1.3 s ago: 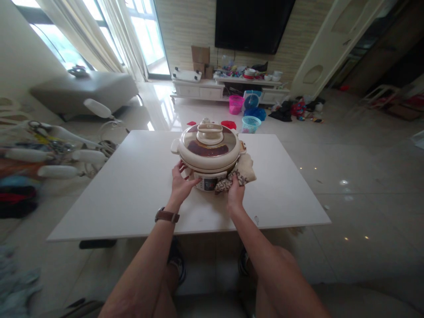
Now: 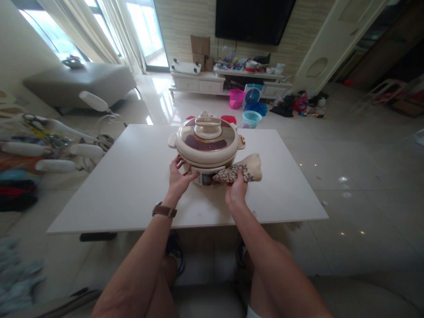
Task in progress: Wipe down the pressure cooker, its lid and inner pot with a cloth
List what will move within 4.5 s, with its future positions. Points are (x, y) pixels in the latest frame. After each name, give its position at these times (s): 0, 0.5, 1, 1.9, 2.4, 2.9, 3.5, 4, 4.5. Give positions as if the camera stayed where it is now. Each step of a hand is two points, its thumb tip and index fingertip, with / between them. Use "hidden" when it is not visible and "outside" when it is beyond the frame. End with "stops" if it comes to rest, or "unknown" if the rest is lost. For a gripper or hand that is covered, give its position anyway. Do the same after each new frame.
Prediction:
beige patterned cloth: (242, 170) (255, 167) (249, 176) (247, 181) (275, 177) (275, 194) (259, 215) stops
cream pressure cooker with lid: (207, 150) (207, 150) (207, 150) (207, 150) (207, 150) (207, 150) (207, 150) (206, 153) (217, 156)
left hand: (199, 173)/(181, 154) (195, 172)/(189, 172) (229, 180)/(236, 182) (239, 187)/(240, 180) (239, 192)/(238, 189) (227, 188)/(227, 185) (219, 193)/(198, 178) (220, 191)/(202, 176) (206, 182)/(193, 168)
right hand: (239, 170)/(239, 167) (255, 166)/(256, 162) (255, 179)/(252, 174) unknown

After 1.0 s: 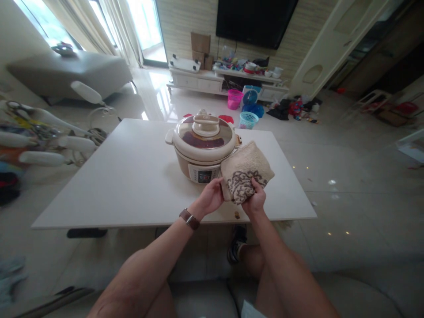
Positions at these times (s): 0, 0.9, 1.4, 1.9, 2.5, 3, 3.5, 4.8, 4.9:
beige patterned cloth: (246, 172) (243, 177) (269, 175) (269, 192) (254, 208) (254, 208) (254, 208) hidden hidden
cream pressure cooker with lid: (203, 148) (203, 148) (203, 148) (203, 148) (203, 148) (203, 150) (214, 154) stops
left hand: (225, 178)/(232, 180) (234, 185)/(236, 179) (234, 190)/(233, 187) (223, 186)/(223, 184) (214, 190)/(194, 175) (216, 189)/(198, 173) (202, 180)/(190, 165) (216, 188)/(195, 172) (215, 188)/(194, 173)

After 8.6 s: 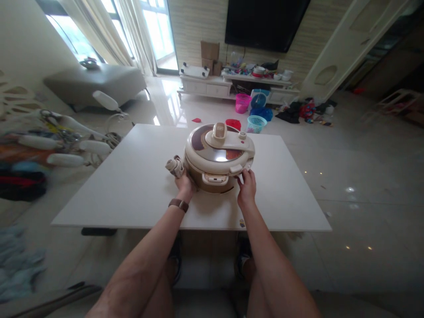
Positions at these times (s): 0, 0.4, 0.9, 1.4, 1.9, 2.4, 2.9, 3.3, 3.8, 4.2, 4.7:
beige patterned cloth: (178, 170) (189, 181) (182, 177) (191, 182) (183, 168) (175, 154) (174, 165) (217, 160) (184, 149) (179, 172) (211, 194)
left hand: (185, 166)/(184, 166) (200, 181)/(195, 176) (193, 177)/(189, 174) (203, 184)/(198, 178) unknown

